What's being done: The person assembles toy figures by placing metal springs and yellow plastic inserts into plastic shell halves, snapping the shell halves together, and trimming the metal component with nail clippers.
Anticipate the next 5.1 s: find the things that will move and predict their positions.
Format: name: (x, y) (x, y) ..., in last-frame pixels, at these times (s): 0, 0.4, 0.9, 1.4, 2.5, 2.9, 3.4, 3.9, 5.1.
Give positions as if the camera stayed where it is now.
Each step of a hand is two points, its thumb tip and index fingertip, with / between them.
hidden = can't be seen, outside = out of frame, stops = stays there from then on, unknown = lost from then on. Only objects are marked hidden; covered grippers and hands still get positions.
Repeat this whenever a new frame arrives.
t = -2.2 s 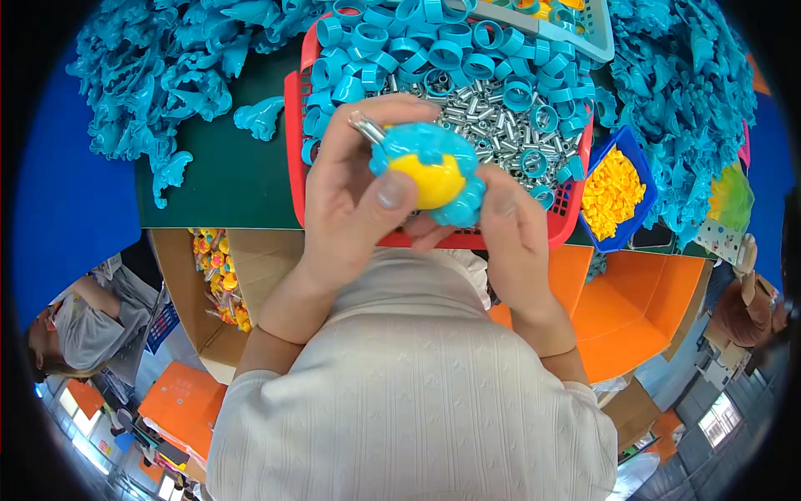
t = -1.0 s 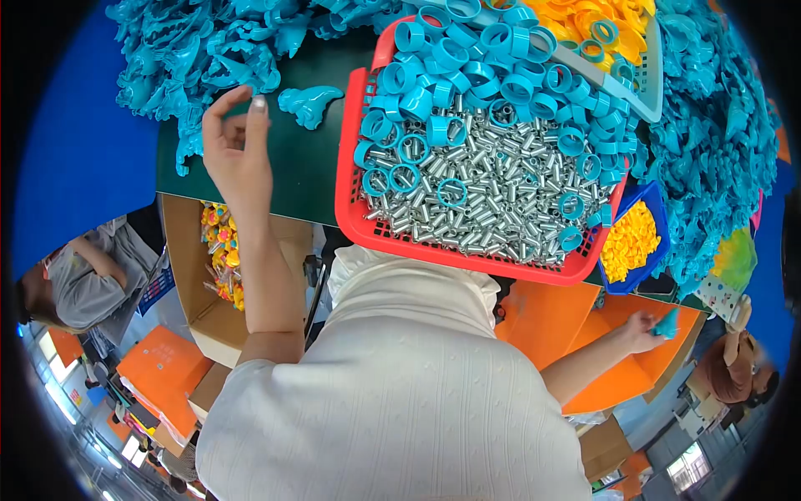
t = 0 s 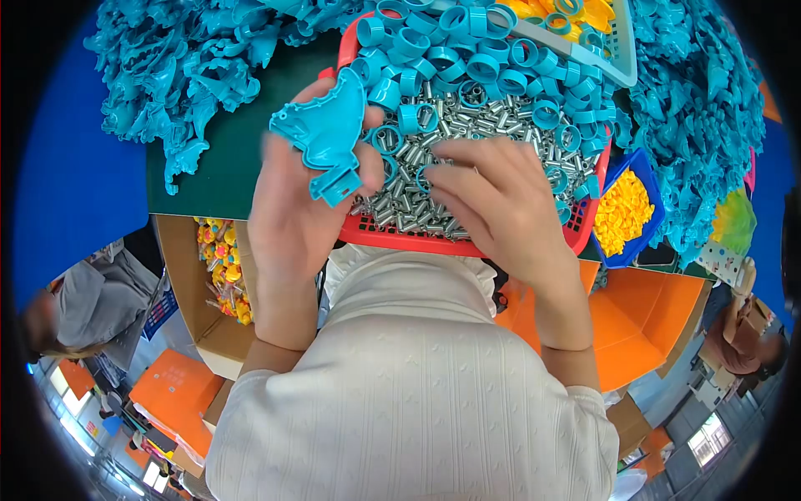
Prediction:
teal plastic shell half: (323, 132) (374, 148) (379, 155) (359, 177) (403, 190) (409, 196) (430, 194) (425, 192) (422, 192)
metal spring: hidden hidden hidden hidden hidden hidden (508, 201) (482, 206) (489, 204)
left hand: (247, 140)/(338, 85) (359, 159)/(359, 88) (394, 192)/(357, 109) (357, 160)/(345, 120) (422, 176)/(409, 149) (425, 175)/(413, 153) (454, 174)/(440, 152) (451, 173)/(438, 157) (458, 183)/(440, 161)
right hand: (450, 195)/(442, 178) (465, 160)/(463, 139) (452, 163)/(459, 149) (489, 153)/(492, 141) (487, 158)/(490, 148) (509, 155)/(524, 150) (511, 215)/(522, 190) (492, 227)/(504, 219) (489, 220)/(509, 202)

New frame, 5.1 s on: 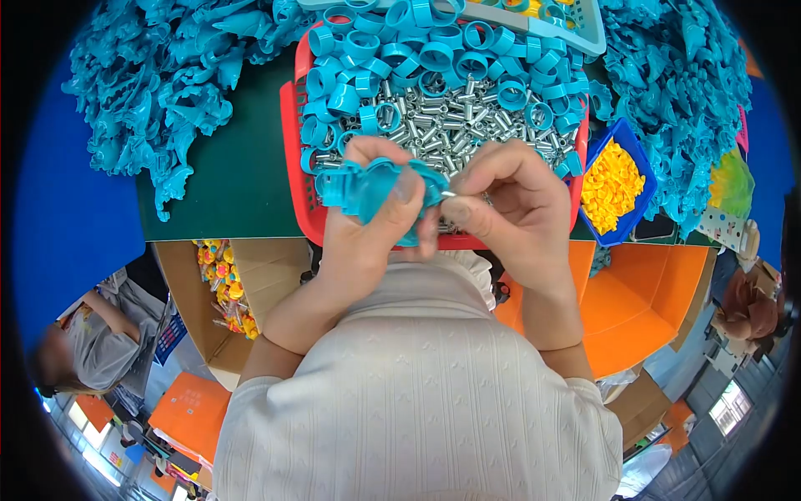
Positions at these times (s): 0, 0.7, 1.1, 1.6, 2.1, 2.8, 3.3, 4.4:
teal plastic shell half: (379, 192) (398, 172) (408, 181) (394, 190) (398, 189) (428, 215) (402, 216) (404, 223)
metal spring: (448, 194) (461, 150) (469, 151) (469, 150) (468, 149) hidden hidden hidden
yellow plastic belly insert: hidden hidden hidden outside (519, 95) (486, 142) (429, 173) (432, 172)
left hand: (414, 178)/(397, 158) (433, 218)/(407, 119) (433, 221)/(418, 129) (415, 241)/(390, 131) (401, 233)/(394, 121) (449, 265)/(432, 165) (419, 253)/(399, 164) (399, 250)/(387, 161)
right hand: (451, 211)/(469, 190) (595, 102)/(594, 95) outside outside (562, 126)/(535, 106) (476, 151)/(465, 105) (448, 172)/(428, 133) (460, 173)/(456, 152)

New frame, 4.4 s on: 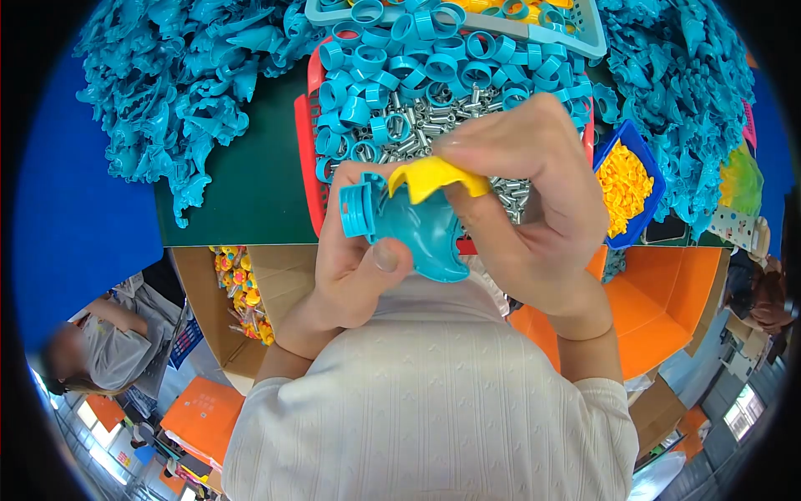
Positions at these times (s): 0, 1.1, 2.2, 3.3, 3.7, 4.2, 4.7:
teal plastic shell half: (411, 225) (401, 209) (434, 189) (461, 201) (454, 205) stops
metal spring: hidden hidden (402, 147) (435, 158) stops
yellow plastic belly insert: (434, 178) (405, 169) (393, 183) (421, 199) stops
small yellow spine insert: hidden hidden hidden (506, 171) (459, 172) stops
left hand: (404, 250)/(395, 169) (381, 209)/(370, 144) (409, 194)/(432, 153) (451, 211)/(441, 163) (447, 221)/(435, 176) (440, 211)/(429, 166) (447, 212)/(433, 171)
right hand: (462, 179)/(454, 159) (448, 170)/(436, 158) (625, 175)/(629, 162) (515, 186)/(527, 160) (482, 195)/(482, 179) (482, 198)/(481, 189) (483, 190)/(484, 184)

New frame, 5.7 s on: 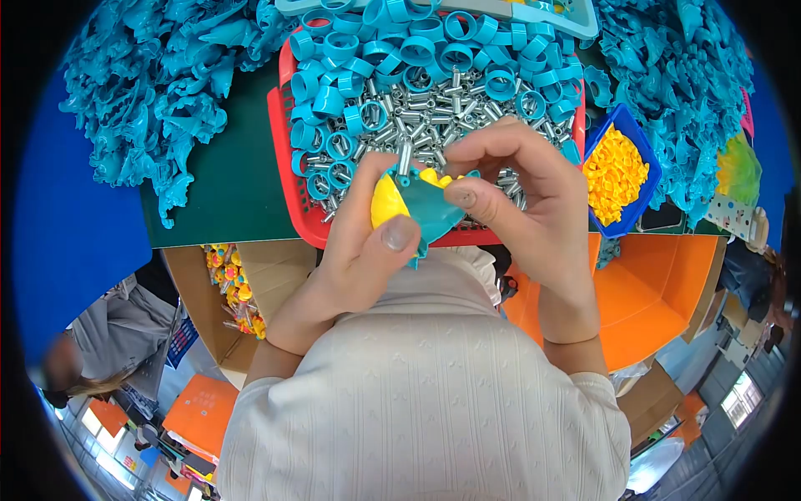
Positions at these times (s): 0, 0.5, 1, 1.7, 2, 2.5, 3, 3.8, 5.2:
teal plastic shell half: (429, 210) (440, 196) (417, 184) (411, 184) (417, 184) (446, 213) (389, 167) (405, 178) (414, 192)
metal spring: (405, 158) (407, 151) (361, 162) (352, 163) (365, 150) (372, 191) (332, 129) (410, 198) (461, 217)
yellow plastic belly insert: (387, 202) (391, 197) (373, 203) (362, 206) (367, 193) (397, 247) (354, 192) (410, 225) (409, 242)
small yellow spine insert: (434, 178) (450, 169) (411, 152) (404, 155) (414, 150) (439, 189) (378, 122) (433, 155) (438, 165)
teal plastic shell half: hidden hidden hidden hidden hidden (516, 186) (469, 159) (457, 173) (453, 176)
left hand: (406, 210)/(405, 166) (417, 216)/(417, 147) (410, 220)/(405, 143) (395, 216)/(398, 149) (396, 205)/(402, 144) (414, 297)/(449, 156) (280, 177)/(394, 133) (450, 253)/(402, 116) (440, 270)/(415, 153)
right hand: (453, 194)/(461, 172) (527, 166)/(520, 146) (612, 43)/(614, 39) outside (648, 33)/(650, 28) (553, 158)/(532, 135) (440, 257)/(474, 98) (424, 235)/(468, 101) (445, 268)/(455, 125)

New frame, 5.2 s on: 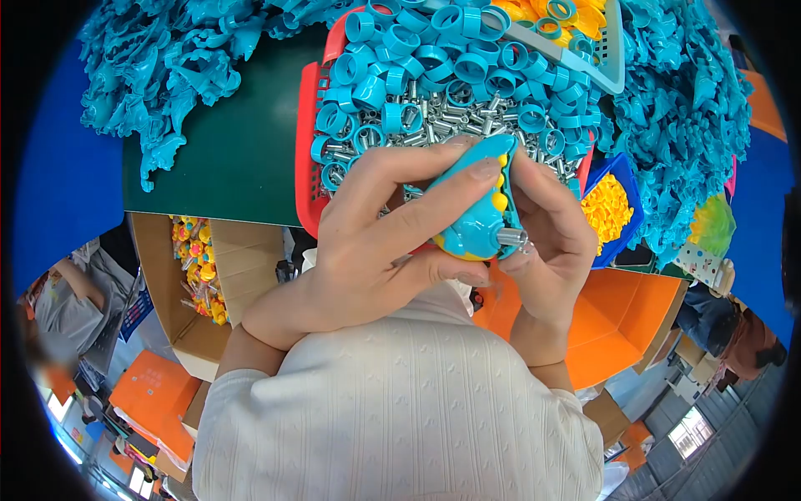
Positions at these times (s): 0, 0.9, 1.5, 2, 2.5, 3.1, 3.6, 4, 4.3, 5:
teal plastic shell half: (471, 207) (471, 207) (474, 205) (484, 215) (454, 207) (470, 196) (465, 199) (480, 204) (439, 217) (438, 233)
metal spring: (512, 238) (511, 231) (505, 234) (511, 242) (446, 242) (505, 229) (526, 232) (544, 161) hidden hidden
yellow plastic belly insert: (458, 253) (457, 247) (471, 252) (479, 258) (413, 239) (438, 215) (463, 232) (496, 206) (467, 198) (456, 203)
small yellow spine insert: (499, 188) (499, 184) (500, 186) (505, 192) (487, 211) (508, 206) hidden hidden hidden hidden
teal plastic shell half: (511, 200) (510, 200) (515, 196) (516, 209) (474, 242) (472, 239) (478, 254) (520, 229) (494, 231) (500, 217)
left hand: (474, 283)/(483, 171) (474, 271)/(493, 167) (480, 276)/(488, 151) (487, 285)/(493, 170) (476, 325)/(442, 154) (475, 290)/(476, 161) (469, 267)/(490, 181) (478, 292)/(494, 163) (474, 294)/(477, 130) (465, 301)/(455, 151)
right hand: (492, 283)/(519, 155) (489, 272)/(515, 154) (491, 278)/(524, 146) (495, 281)/(526, 161) (480, 296)/(495, 165) (514, 227)/(520, 188) (481, 270)/(499, 205) (558, 211)/(538, 148) (472, 280)/(507, 180) (496, 255)/(508, 188)

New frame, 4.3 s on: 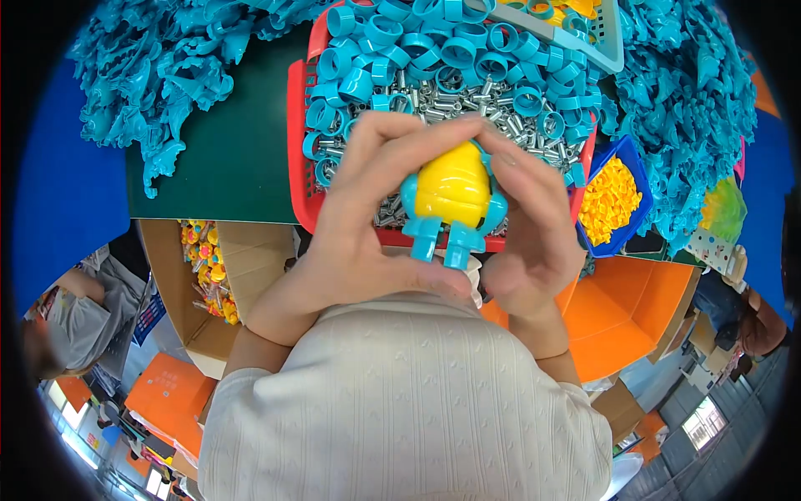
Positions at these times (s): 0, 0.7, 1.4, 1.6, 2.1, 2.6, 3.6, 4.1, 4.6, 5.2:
teal plastic shell half: (423, 207) (424, 224) (435, 222) (426, 213) (444, 243) (441, 245) (407, 200) (418, 201) (422, 206) (433, 236)
metal spring: hidden hidden (407, 121) (394, 111) (356, 200) (357, 221) (326, 187) (335, 185) (337, 185) (345, 203)
yellow plastic belly insert: (452, 185) (442, 192) (451, 191) (443, 181) (441, 215) (438, 220) (400, 172) (411, 171) (412, 176) (424, 203)
teal plastic shell half: (483, 219) (490, 205) (491, 204) (485, 197) (453, 172) (449, 180) (418, 138) (428, 134) (430, 140) (446, 165)
teal plastic ring: hidden hidden hidden hidden hidden hidden (530, 112) (501, 157) (510, 179) (520, 214)
left hand: (467, 287)/(459, 113) (460, 294)/(436, 137) (471, 253)/(456, 134) (466, 240)/(446, 115) (449, 282)/(446, 152) (453, 279)/(445, 156) (435, 242)/(399, 118) (445, 246)/(411, 118) (448, 245)/(416, 121) (451, 285)/(434, 140)
right hand: (462, 273)/(494, 164) (487, 245)/(495, 173) (483, 241)/(496, 191) (466, 265)/(492, 179) (476, 273)/(514, 156) (473, 257)/(489, 172) (549, 114)/(547, 96) (504, 187)/(495, 124) (501, 194)/(511, 143) (495, 265)/(518, 196)

